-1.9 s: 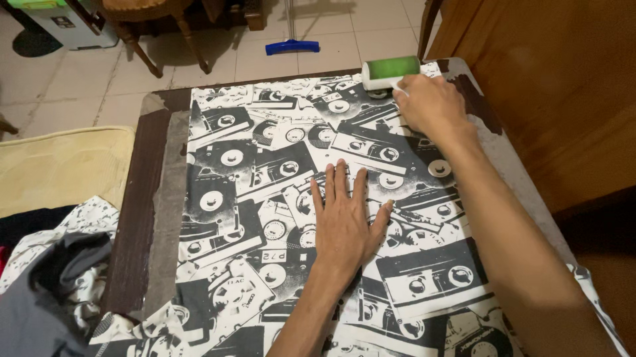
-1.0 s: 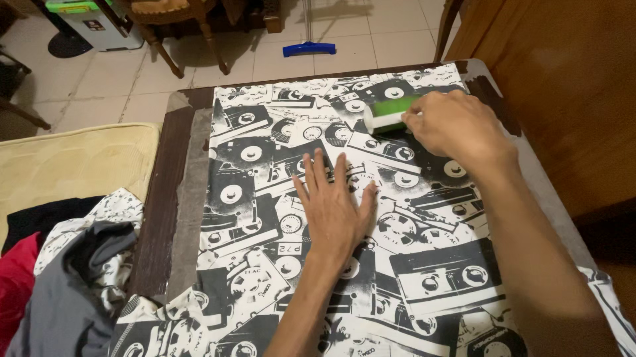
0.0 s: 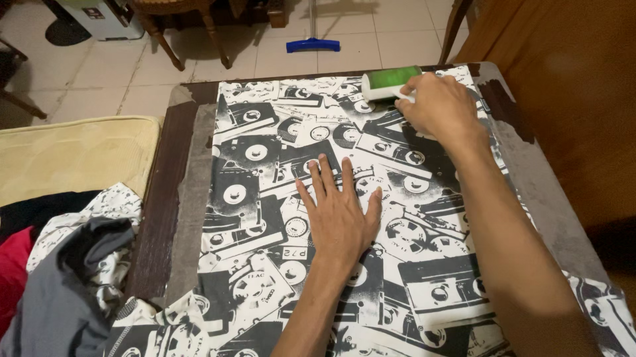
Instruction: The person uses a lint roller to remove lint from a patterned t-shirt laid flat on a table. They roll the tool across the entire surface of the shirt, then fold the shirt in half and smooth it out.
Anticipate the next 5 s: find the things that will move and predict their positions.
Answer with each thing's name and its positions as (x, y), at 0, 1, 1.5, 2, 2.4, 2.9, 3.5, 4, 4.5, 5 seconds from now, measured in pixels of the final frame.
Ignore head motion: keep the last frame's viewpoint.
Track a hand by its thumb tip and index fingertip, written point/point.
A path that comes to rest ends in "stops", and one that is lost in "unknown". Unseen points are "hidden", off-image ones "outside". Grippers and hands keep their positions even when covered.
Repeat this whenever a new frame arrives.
green and white lint roller: (393, 83) (368, 80) (363, 69) (366, 71) (377, 106) (354, 100) (349, 86) (364, 114) (398, 161) (446, 232)
right hand: (402, 107)/(409, 94) (371, 106)/(379, 96) (364, 95)/(371, 83) (366, 101)/(373, 87) (394, 117)/(402, 109) (365, 118)/(373, 109) (355, 108)/(362, 98) (372, 145)/(377, 127) (412, 195)/(415, 175) (466, 286)/(464, 258)

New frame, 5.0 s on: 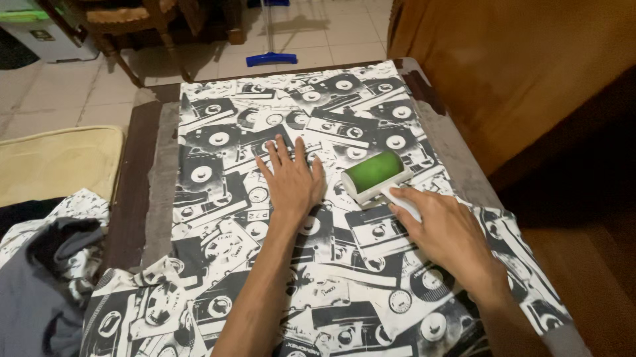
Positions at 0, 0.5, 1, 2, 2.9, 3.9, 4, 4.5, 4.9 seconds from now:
green and white lint roller: (378, 178) (404, 221) (446, 247) (543, 309) (519, 241) (515, 260) (510, 263) (534, 311) (539, 317)
left hand: (316, 159)/(295, 138) (320, 165)/(298, 145) (355, 182)/(346, 164) (465, 236)/(475, 217) (452, 229)/(464, 197) (452, 228)/(460, 208) (455, 225)/(460, 206) (461, 232)/(464, 211) (466, 244)/(473, 228)
right hand: (395, 214)/(396, 198) (423, 266)/(424, 241) (463, 298)/(466, 279) outside/(567, 342) (521, 277)/(529, 262) (528, 304)/(528, 288) (533, 321)/(535, 306) outside/(559, 350) outside/(561, 355)

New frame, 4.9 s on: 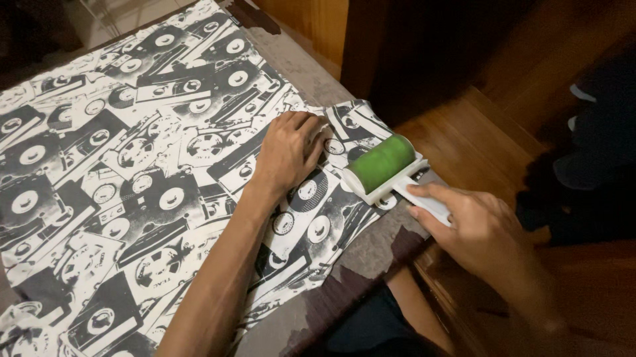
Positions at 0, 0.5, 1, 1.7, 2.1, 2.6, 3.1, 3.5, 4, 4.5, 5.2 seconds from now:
green and white lint roller: (387, 171) (391, 176) (407, 187) (436, 182) (411, 152) (398, 134) (384, 114) (373, 102) (363, 91) (361, 107) (355, 105)
left hand: (321, 141)/(321, 124) (323, 140)/(322, 127) (321, 150)/(324, 127) (368, 218)/(349, 156) (367, 211)/(347, 158) (363, 207)/(350, 158) (363, 203)/(349, 159) (362, 200)/(349, 156) (362, 199)/(341, 152) (344, 178)/(322, 143) (307, 142)/(307, 107)
right hand: (411, 213)/(413, 192) (413, 219)/(416, 198) (432, 233)/(435, 208) (467, 228)/(467, 202) (440, 195)/(446, 175) (425, 170)/(433, 155) (413, 152)/(415, 133) (396, 134)/(401, 116) (385, 123)/(387, 104) (385, 134)/(388, 116) (375, 137)/(381, 120)

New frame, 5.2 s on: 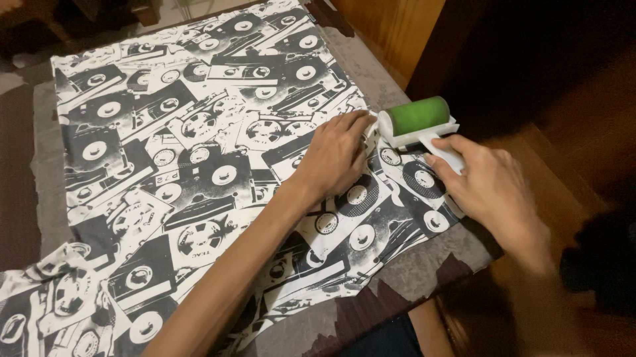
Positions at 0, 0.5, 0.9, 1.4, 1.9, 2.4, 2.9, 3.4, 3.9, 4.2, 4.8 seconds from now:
green and white lint roller: (418, 123) (418, 117) (411, 107) (423, 120) (461, 177) (475, 199) (476, 204) (319, 218) (161, 296) outside outside
left hand: (361, 150)/(369, 116) (364, 146)/(370, 120) (365, 140)/(366, 101) (372, 139)/(367, 121) (373, 141)/(369, 125) (378, 147)/(370, 122) (373, 159)/(367, 132) (274, 230)/(253, 196) (184, 332)/(197, 318) (152, 354)/(170, 327) outside
right hand: (433, 159)/(441, 143) (429, 152)/(439, 137) (424, 145)/(434, 130) (437, 163)/(442, 144) (489, 223)/(491, 208) (499, 249)/(501, 230) (508, 248)/(509, 222) (372, 241)/(366, 217) (254, 261)/(240, 264) (184, 312)/(176, 300) outside

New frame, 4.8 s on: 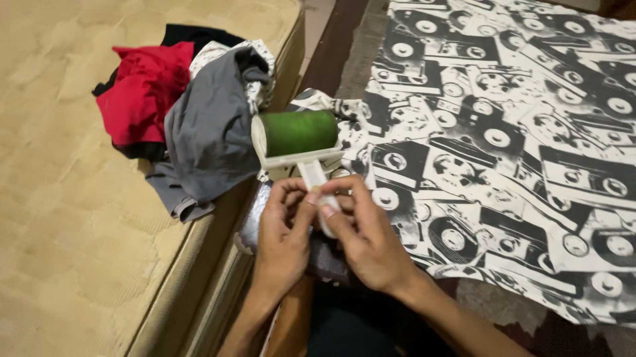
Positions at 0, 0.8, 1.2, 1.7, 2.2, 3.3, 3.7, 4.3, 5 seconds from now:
green and white lint roller: (301, 144) (134, 185) (132, 197) (136, 196) (133, 201) (172, 170) stops
black and white cassette-print t-shirt: (505, 131) (505, 131) (505, 131) (505, 131) (505, 131) (505, 131) (505, 131) (505, 131) (507, 110)
left hand: (314, 195)/(313, 187) (151, 218)/(154, 214) (149, 219)/(151, 218) (151, 220)/(153, 219) (152, 220)/(149, 225) (290, 145)/(278, 131) (399, 189)/(391, 163) (395, 213)/(394, 168) (378, 210)/(386, 190)
right hand: (324, 208)/(322, 192) (203, 186)/(212, 168) (197, 203)/(202, 179) (211, 207)/(219, 184) (202, 196)/(206, 171) (449, 190)/(454, 176) (624, 251)/outside outside outside

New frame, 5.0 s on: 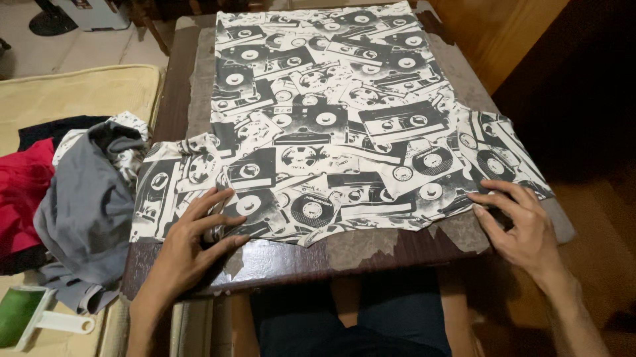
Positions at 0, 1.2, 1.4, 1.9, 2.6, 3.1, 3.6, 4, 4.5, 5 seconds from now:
black and white cassette-print t-shirt: (331, 109) (332, 151) (334, 127) (334, 111) (329, 136) (334, 152) (348, 207) (356, 227) (361, 196) (348, 154)
left hand: (241, 243)/(243, 222) (198, 224)/(213, 211) (197, 156)/(203, 146) (208, 67)/(204, 80) (233, 104)/(223, 105) (245, 131)/(233, 132) (247, 198)/(236, 197) (215, 190)/(210, 181) (199, 114)/(197, 125) (189, 65)/(193, 73)
right hand: (479, 215)/(477, 201) (501, 214)/(483, 191) (481, 160)/(482, 154) (448, 81)/(444, 69) (420, 107)/(416, 91) (433, 131)/(429, 121) (465, 193)/(457, 176) (497, 178)/(486, 161) (477, 121)/(480, 122) (451, 42)/(451, 39)

